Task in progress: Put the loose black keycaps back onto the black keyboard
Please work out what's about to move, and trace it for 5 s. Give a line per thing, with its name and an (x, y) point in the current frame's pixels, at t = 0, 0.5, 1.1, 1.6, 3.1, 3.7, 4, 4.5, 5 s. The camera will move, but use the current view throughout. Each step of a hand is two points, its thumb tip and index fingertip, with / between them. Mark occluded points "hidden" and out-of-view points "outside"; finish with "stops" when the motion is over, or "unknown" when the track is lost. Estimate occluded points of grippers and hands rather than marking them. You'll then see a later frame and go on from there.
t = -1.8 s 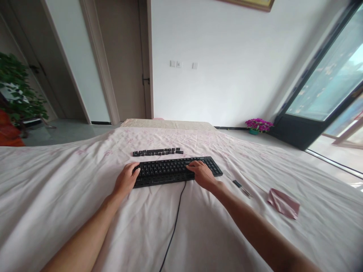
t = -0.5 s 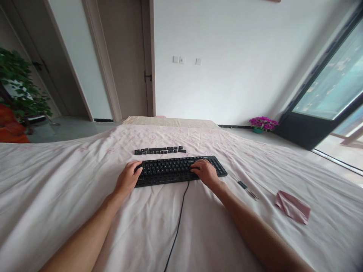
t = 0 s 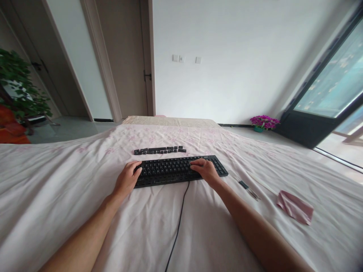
small black keycap: (190, 165) (191, 165) (189, 165) (177, 177) (172, 182) (172, 183) stops
left hand: (140, 168)/(142, 163) (140, 168)/(142, 163) (140, 168)/(142, 162) (161, 179)/(164, 167) (170, 184)/(172, 181) (170, 184)/(173, 182) (171, 186)/(174, 184) (169, 185)/(173, 181) (168, 187)/(172, 181)
right hand: (191, 166)/(190, 164) (193, 166)/(192, 164) (189, 168)/(188, 165) (179, 181)/(178, 178) (176, 183)/(174, 186) (172, 187)/(173, 188) (172, 190)/(173, 190) (175, 184)/(174, 187) (174, 185)/(174, 189)

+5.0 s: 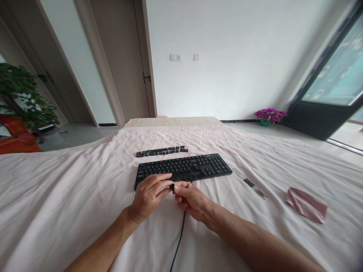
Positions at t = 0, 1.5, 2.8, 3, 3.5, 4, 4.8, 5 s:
small black keycap: (172, 187) (192, 166) stops
left hand: (169, 188)/(172, 183) (142, 172)/(143, 166) stops
right hand: (174, 187)/(175, 190) (195, 169)/(194, 170) stops

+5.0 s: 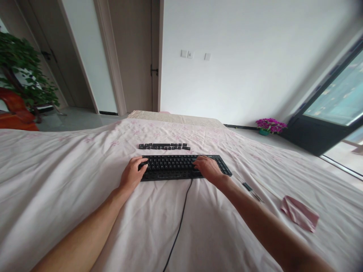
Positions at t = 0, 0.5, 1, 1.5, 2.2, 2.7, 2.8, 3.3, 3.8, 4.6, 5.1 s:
small black keycap: (194, 165) (194, 165) (194, 165) (195, 166) (200, 171) (200, 178) (202, 177) (200, 174) stops
left hand: (146, 164)/(148, 159) (146, 164)/(147, 160) (145, 165)/(147, 160) (146, 164)/(148, 160) (147, 164)/(148, 160) (174, 160)/(176, 158) (184, 161)/(186, 160) (200, 176)/(200, 173) (197, 175)/(199, 175) (197, 176)/(197, 175) (200, 173)/(197, 178)
right hand: (196, 166)/(194, 167) (199, 167)/(194, 169) (201, 169)/(193, 167) (196, 166)/(195, 164) (202, 171)/(201, 173) (203, 178)/(201, 180) (205, 177)/(202, 179) (204, 176)/(204, 176) (203, 177)/(203, 175) (202, 175)/(202, 177) (202, 177)/(199, 172)

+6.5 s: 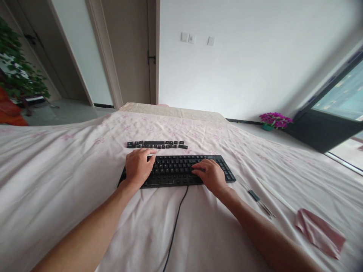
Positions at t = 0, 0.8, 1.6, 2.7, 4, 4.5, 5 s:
wide black keycap: (131, 146) (131, 146) (131, 146) (131, 146) (130, 146) (130, 145) (132, 177)
left hand: (154, 155)/(156, 153) (154, 157)/(156, 155) (143, 153)/(144, 148) (124, 162)/(126, 156) (105, 158)/(108, 151) (108, 158)/(113, 152) (112, 160)/(117, 154)
right hand: (194, 170)/(193, 168) (195, 170)/(192, 173) (216, 168)/(208, 161) (203, 150)/(200, 146) (130, 145)/(131, 145) (130, 148)/(130, 145) (131, 179)/(129, 179)

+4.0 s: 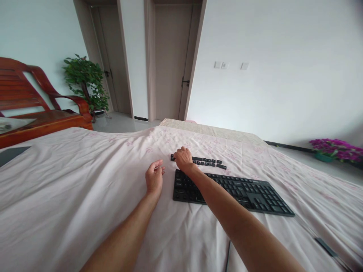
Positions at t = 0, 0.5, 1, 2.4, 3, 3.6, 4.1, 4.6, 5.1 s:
wide black keycap: (174, 159) (177, 158) (182, 189) (179, 193) stops
left hand: (161, 167)/(162, 161) (164, 167)/(166, 163) (166, 169)/(169, 165) (166, 171)/(170, 167) (165, 169)/(168, 165) stops
right hand: (176, 158)/(175, 158) (180, 161)/(179, 158) (184, 190)/(181, 190) (187, 196)/(180, 198) (187, 161)/(183, 160) (182, 157)/(182, 157) (183, 157)/(181, 159) (180, 157)/(179, 159) (180, 158)/(178, 159)

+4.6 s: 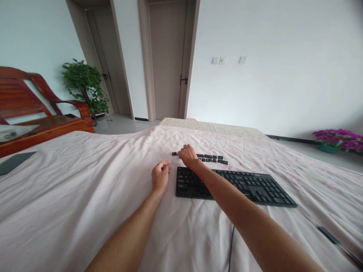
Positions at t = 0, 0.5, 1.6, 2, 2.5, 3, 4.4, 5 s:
small black keycap: (179, 155) (179, 155) (185, 168) (192, 185) (190, 188) stops
left hand: (167, 167)/(171, 162) (168, 167)/(170, 162) (183, 166)/(182, 169) (174, 165)/(175, 166) stops
right hand: (181, 154)/(181, 157) (181, 155)/(179, 157) (187, 170)/(185, 169) (194, 187)/(191, 184) (192, 189)/(193, 191) (193, 189)/(194, 194) (196, 194)/(193, 197) (194, 163)/(191, 163)

